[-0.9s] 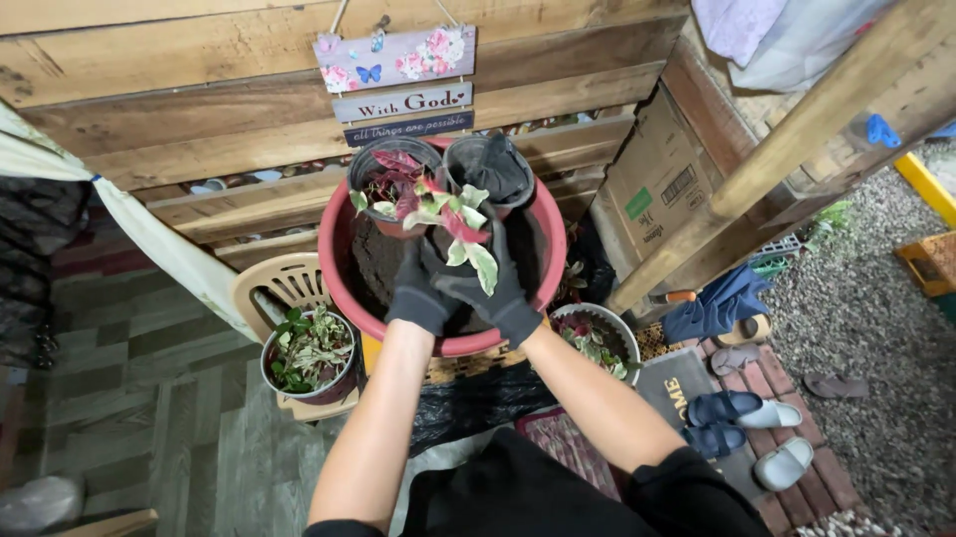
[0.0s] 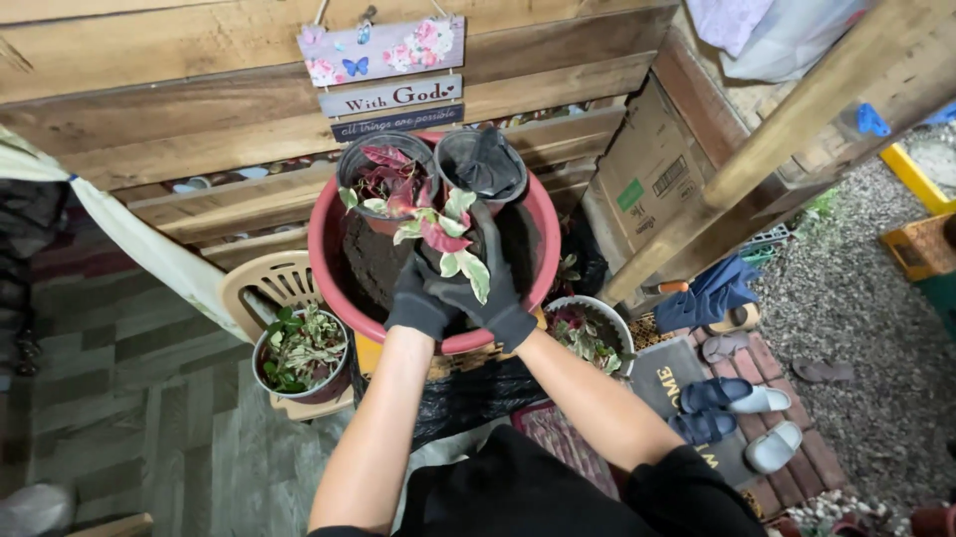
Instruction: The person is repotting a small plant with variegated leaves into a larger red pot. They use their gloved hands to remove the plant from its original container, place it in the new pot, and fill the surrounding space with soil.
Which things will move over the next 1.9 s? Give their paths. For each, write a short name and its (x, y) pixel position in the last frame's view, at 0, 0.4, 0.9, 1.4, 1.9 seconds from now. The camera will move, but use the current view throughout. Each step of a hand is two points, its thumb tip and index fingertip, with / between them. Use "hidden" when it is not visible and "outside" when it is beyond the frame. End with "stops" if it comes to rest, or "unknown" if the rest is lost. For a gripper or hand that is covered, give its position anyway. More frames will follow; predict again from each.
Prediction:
left hand: (417, 243)/(442, 226) (416, 239)/(438, 226) (430, 250)/(438, 227) (421, 255)/(427, 233) (426, 256)/(423, 238)
right hand: (428, 283)/(474, 201) (429, 290)/(472, 217) (436, 278)/(479, 208) (448, 257)/(449, 216) (439, 257)/(446, 221)

